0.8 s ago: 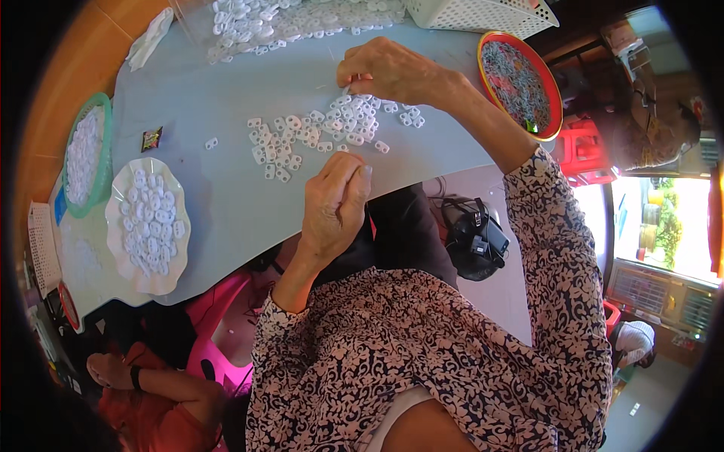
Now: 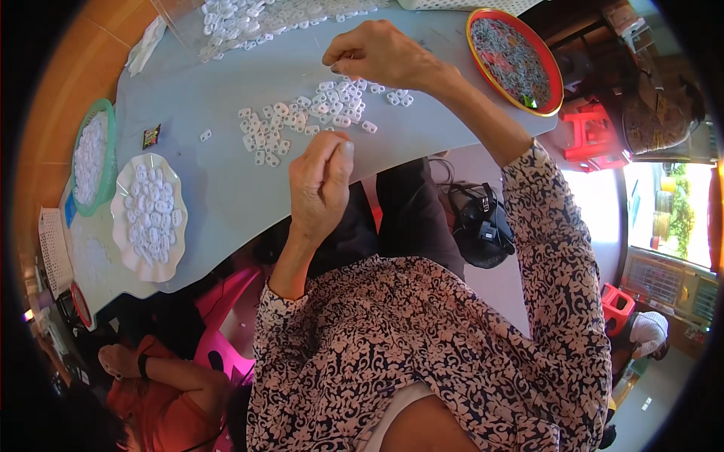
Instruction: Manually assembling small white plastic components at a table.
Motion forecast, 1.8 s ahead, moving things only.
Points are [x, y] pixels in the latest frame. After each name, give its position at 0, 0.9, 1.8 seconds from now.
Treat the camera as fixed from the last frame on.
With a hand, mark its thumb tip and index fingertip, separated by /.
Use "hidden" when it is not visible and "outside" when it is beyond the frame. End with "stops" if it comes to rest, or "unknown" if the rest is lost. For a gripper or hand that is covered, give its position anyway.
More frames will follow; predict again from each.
small white plastic buckle piece: hidden [349, 108] [342, 131]
left hand: [347, 145]/[347, 151] [347, 113]/[345, 117] [335, 134]/[338, 130]
right hand: [342, 68]/[337, 63] [360, 103]/[355, 99] [411, 60]/[411, 58]

